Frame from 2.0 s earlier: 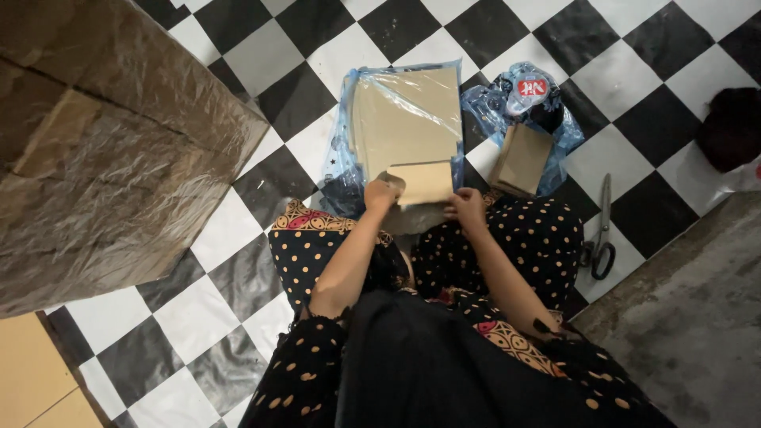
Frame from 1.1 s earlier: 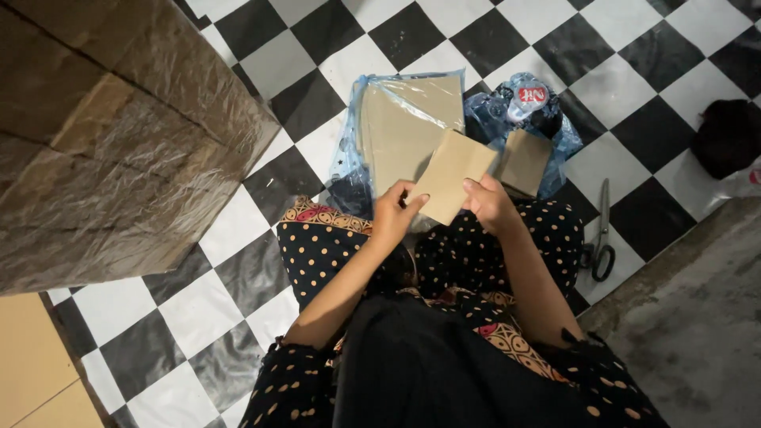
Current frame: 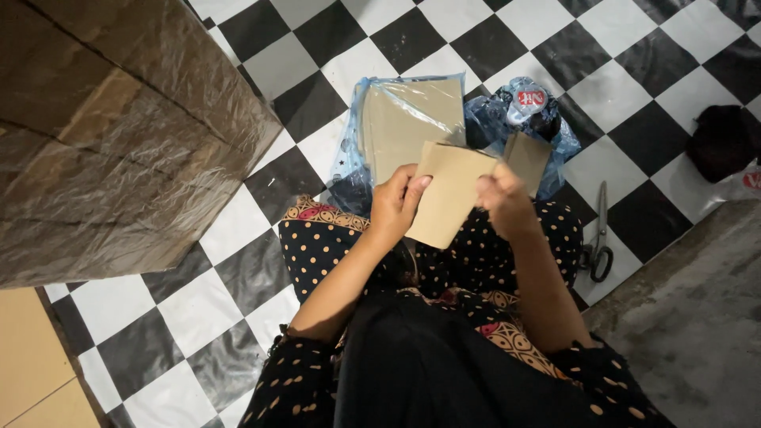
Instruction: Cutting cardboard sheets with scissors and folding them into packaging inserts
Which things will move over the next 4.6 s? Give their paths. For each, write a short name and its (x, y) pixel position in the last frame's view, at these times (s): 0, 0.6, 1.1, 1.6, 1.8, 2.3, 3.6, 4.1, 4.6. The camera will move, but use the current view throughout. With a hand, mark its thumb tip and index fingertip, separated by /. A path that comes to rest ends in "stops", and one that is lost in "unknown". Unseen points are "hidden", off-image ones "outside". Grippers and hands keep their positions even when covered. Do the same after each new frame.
small folded cardboard piece: (449, 194) (442, 184) (438, 173) (400, 164) (394, 168) (382, 163) (361, 153) (359, 153) (373, 157)
black-handled scissors: (599, 239) (599, 239) (599, 239) (594, 236) (590, 240) (591, 238) (410, 251) (417, 230) (421, 223)
left hand: (427, 180)/(426, 172) (409, 171)/(414, 160) (408, 164)/(410, 156) (379, 165)/(383, 165) (379, 170)/(382, 170) (373, 172)/(376, 172) (349, 166)/(350, 165) (332, 158)/(336, 156) (342, 158)/(347, 155)
right hand: (475, 178)/(474, 175) (435, 203)/(438, 197) (449, 203)/(446, 205) (593, 248)/(593, 251) (574, 254)/(592, 258) (629, 256)/(609, 259) (444, 270)/(411, 280) (471, 243)/(413, 265) (462, 239)/(419, 262)

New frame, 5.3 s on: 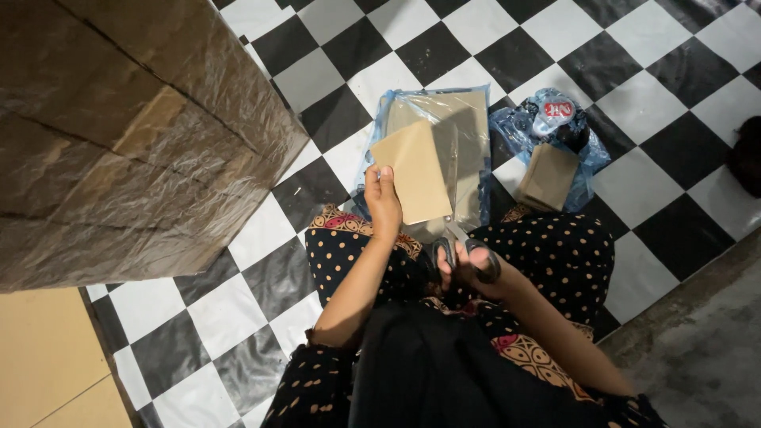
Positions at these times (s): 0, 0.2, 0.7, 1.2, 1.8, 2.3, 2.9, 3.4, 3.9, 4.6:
small folded cardboard piece: (413, 171) (413, 169) (428, 177) (431, 179) (429, 188) (430, 186) (427, 186) (425, 187) (430, 185) (422, 169)
black-handled scissors: (454, 228) (454, 227) (465, 224) (466, 219) (455, 205) (454, 200) (453, 199) (450, 200) (577, 184) (622, 218)
left hand: (380, 169)/(385, 165) (380, 165)/(385, 161) (396, 171)/(402, 169) (403, 172)/(409, 169) (411, 180)/(408, 179) (439, 223)/(426, 181) (433, 219)/(421, 187) (429, 217)/(420, 191) (424, 202)/(423, 192) (424, 191)/(416, 189)
right hand: (481, 249)/(442, 268) (473, 249)/(452, 273) (477, 241)/(458, 264) (472, 227)/(452, 244) (454, 203)/(444, 226) (454, 202)/(444, 224) (450, 205)/(444, 226) (450, 206)/(446, 226) (584, 194)/(588, 197) (609, 218)/(608, 214)

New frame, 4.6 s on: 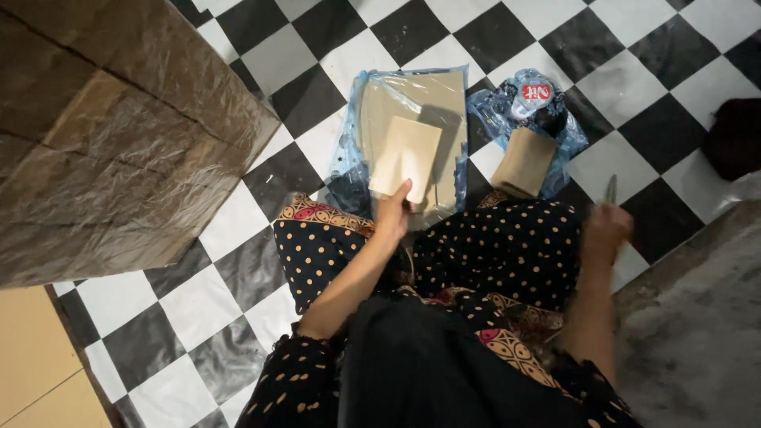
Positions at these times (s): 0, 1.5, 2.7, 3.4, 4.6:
small folded cardboard piece: (407, 158) (426, 174) (536, 161) stops
black-handled scissors: (608, 208) (618, 233) stops
left hand: (408, 181)/(401, 179) (417, 183)/(407, 177) (459, 244)/(464, 233) (451, 243)/(444, 232) (356, 162)/(356, 165)
right hand: (595, 208)/(594, 204) (425, 182)/(432, 176) (543, 150)/(553, 143) (516, 156)/(523, 152) (466, 193)/(469, 181)

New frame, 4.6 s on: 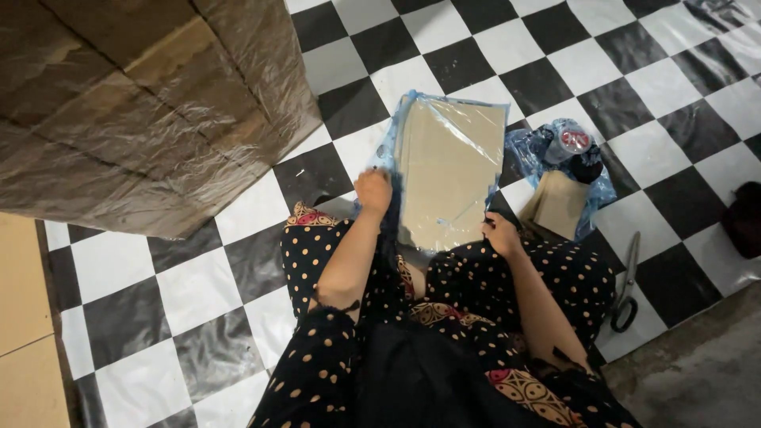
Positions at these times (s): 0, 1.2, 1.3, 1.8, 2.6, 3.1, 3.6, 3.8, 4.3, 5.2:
large die-cut cardboard sheet: (449, 174) (455, 173) (456, 174) (449, 175) (398, 164) (357, 125) (408, 117) (432, 159) (454, 166) (437, 162)
left hand: (384, 176)/(383, 179) (401, 166)/(398, 154) (400, 168)/(400, 154) (399, 152)/(397, 153) (353, 144)/(350, 146) (311, 108)/(320, 98) (447, 104)/(455, 109) (490, 141)/(493, 143) (417, 213)/(396, 190) (388, 214)/(375, 199)
right hand: (482, 226)/(486, 216) (485, 222)/(494, 219) (486, 222)/(495, 219) (485, 226)/(492, 223) (479, 226)/(487, 221) (480, 227)/(484, 222) (486, 194)/(547, 155) (486, 191)/(510, 177) (480, 209)/(475, 216) (487, 222)/(493, 213)

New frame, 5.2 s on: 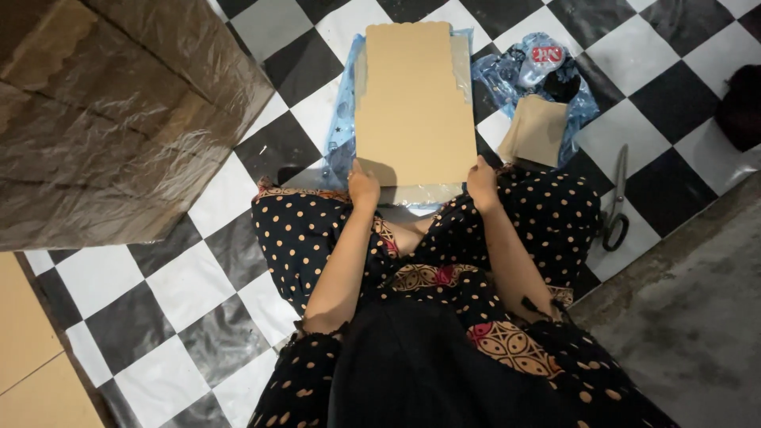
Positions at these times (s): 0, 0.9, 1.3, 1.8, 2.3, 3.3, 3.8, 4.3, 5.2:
large die-cut cardboard sheet: (413, 107) (414, 106) (415, 100) (415, 102) (413, 97) (422, 93) (423, 91) (425, 92) (420, 97)
left hand: (370, 172)/(353, 160) (366, 171)/(358, 156) (370, 162)/(353, 142) (372, 167)/(357, 156) (378, 167)/(371, 154) (412, 169)/(402, 147) (396, 162)/(392, 148) (406, 160)/(392, 158) (411, 180)/(404, 179)
right hand: (474, 164)/(480, 153) (479, 160)/(478, 145) (478, 159)/(481, 145) (467, 159)/(479, 155) (443, 162)/(446, 143) (442, 173)/(436, 152) (449, 160)/(451, 150) (449, 154)/(450, 150) (445, 161)/(454, 131)

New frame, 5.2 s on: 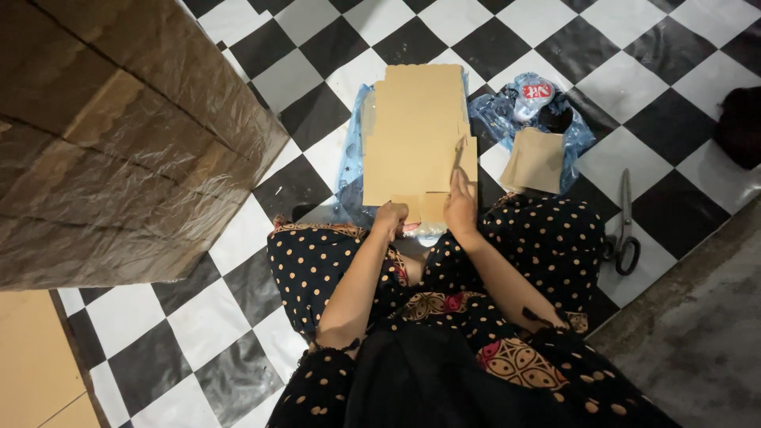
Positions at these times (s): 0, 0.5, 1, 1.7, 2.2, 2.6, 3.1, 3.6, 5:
large die-cut cardboard sheet: (420, 141) (421, 142) (417, 144) (422, 141) (423, 144) (422, 142) (424, 141) (424, 144) (421, 159)
left hand: (417, 218)/(410, 217) (413, 219)/(409, 216) (409, 222)/(408, 216) (401, 202)/(389, 198) (396, 202)/(386, 177) (396, 201)/(398, 179) (400, 184)/(393, 165) (404, 172)/(397, 157) (407, 175)/(400, 174)
right hand: (448, 198)/(454, 170) (443, 195)/(439, 176) (439, 174)/(435, 157) (439, 208)/(433, 190) (437, 210)/(432, 190) (435, 211)/(430, 191) (432, 214)/(426, 193) (430, 216)/(426, 199) (447, 189)/(451, 180)

